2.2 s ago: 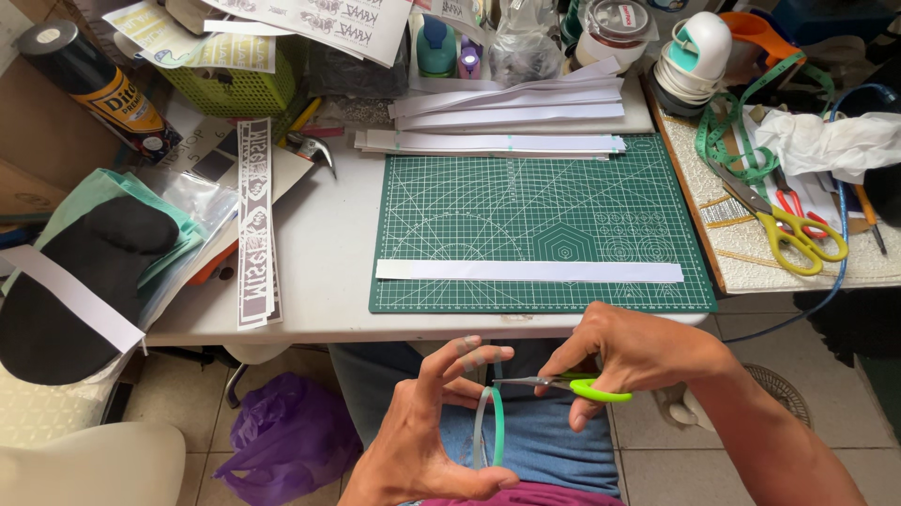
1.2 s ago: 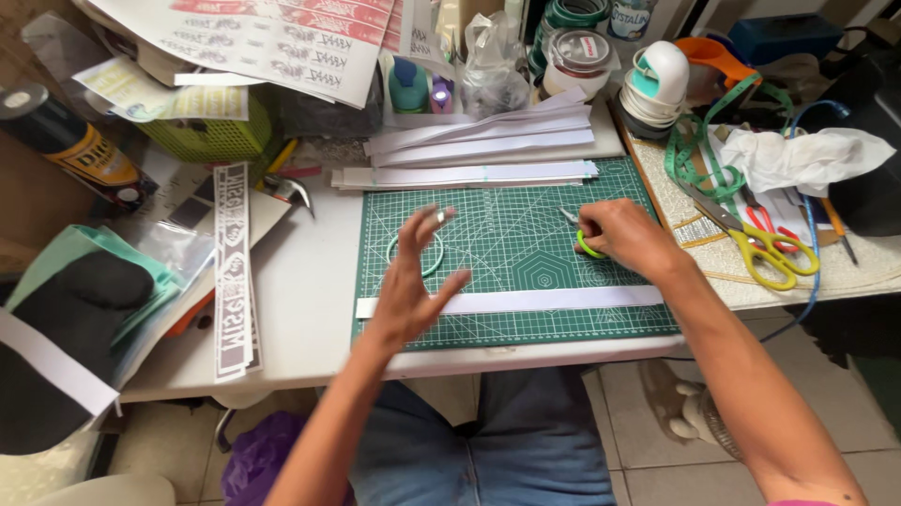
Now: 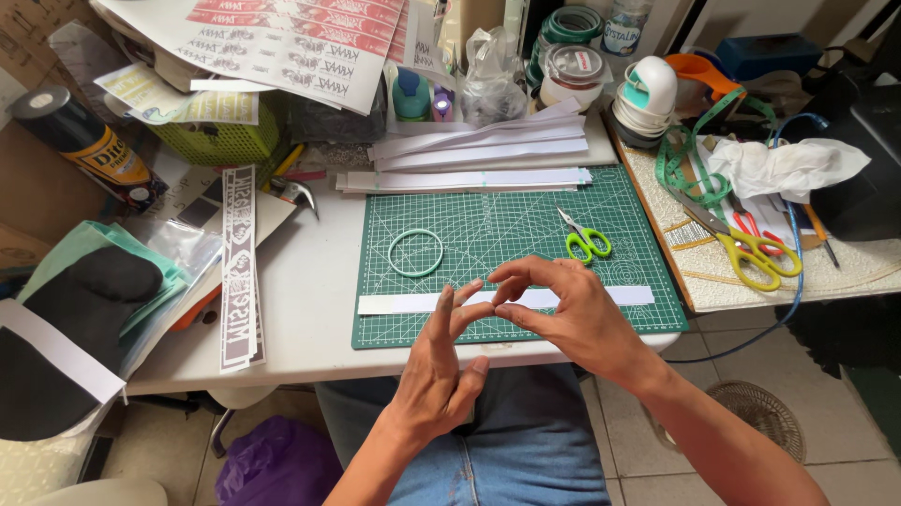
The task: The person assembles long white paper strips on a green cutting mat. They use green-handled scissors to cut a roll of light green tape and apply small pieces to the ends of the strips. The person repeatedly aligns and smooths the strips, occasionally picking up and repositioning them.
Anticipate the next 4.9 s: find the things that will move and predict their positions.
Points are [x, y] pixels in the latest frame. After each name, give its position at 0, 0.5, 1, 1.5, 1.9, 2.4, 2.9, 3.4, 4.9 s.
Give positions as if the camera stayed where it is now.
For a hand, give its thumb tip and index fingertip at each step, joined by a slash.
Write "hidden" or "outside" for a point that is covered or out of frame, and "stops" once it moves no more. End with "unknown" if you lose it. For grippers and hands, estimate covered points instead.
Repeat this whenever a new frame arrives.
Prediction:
left hand: [483, 353]/[444, 284] [491, 330]/[469, 275] [523, 362]/[525, 319] [526, 367]/[527, 322] [530, 391]/[528, 341] [531, 389]/[526, 339] [531, 377]/[525, 325] [535, 372]/[531, 321] [500, 365]/[492, 318]
right hand: [500, 309]/[490, 279] [538, 277]/[533, 237] [508, 266]/[494, 240] [593, 222]/[593, 208] [632, 328]/[658, 303] [634, 327]/[655, 303] [633, 325]/[655, 304] [630, 320]/[654, 306] [680, 335]/[671, 336]

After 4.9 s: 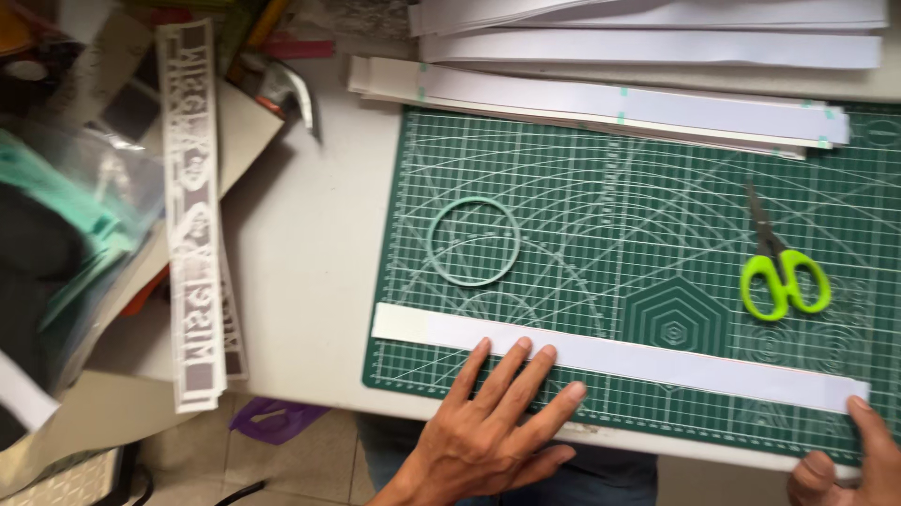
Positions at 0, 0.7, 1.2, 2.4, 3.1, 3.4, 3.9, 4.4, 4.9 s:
left hand: [572, 455]/[578, 386] [638, 496]/[657, 414] [625, 492]/[643, 417] [645, 492]/[664, 406] stops
right hand: [848, 408]/[822, 386] [816, 454]/[860, 406] [819, 455]/[860, 404] outside [602, 327]/[584, 257] [604, 328]/[588, 255] [606, 333]/[592, 256] [603, 350]/[586, 259] [616, 341]/[621, 285]

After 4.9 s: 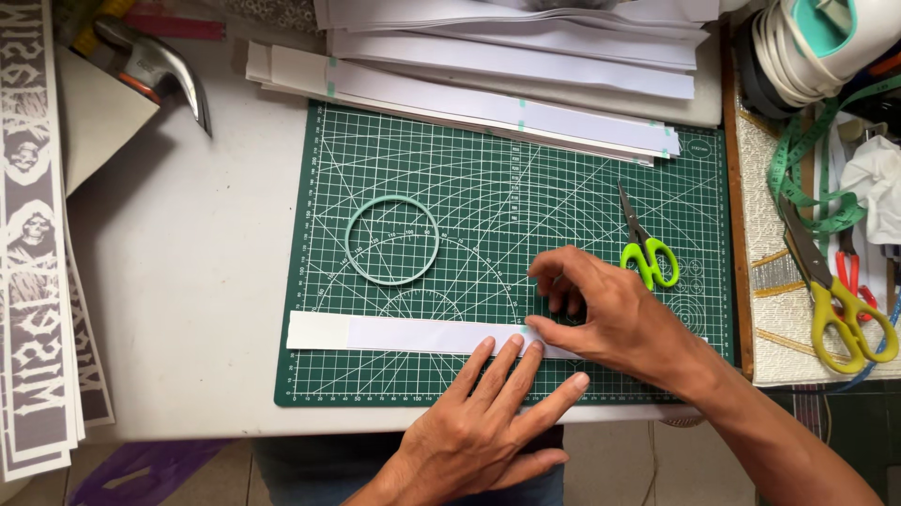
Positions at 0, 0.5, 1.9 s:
right hand: [532, 325]/[533, 273] [525, 327]/[535, 280] [581, 367]/[576, 335]

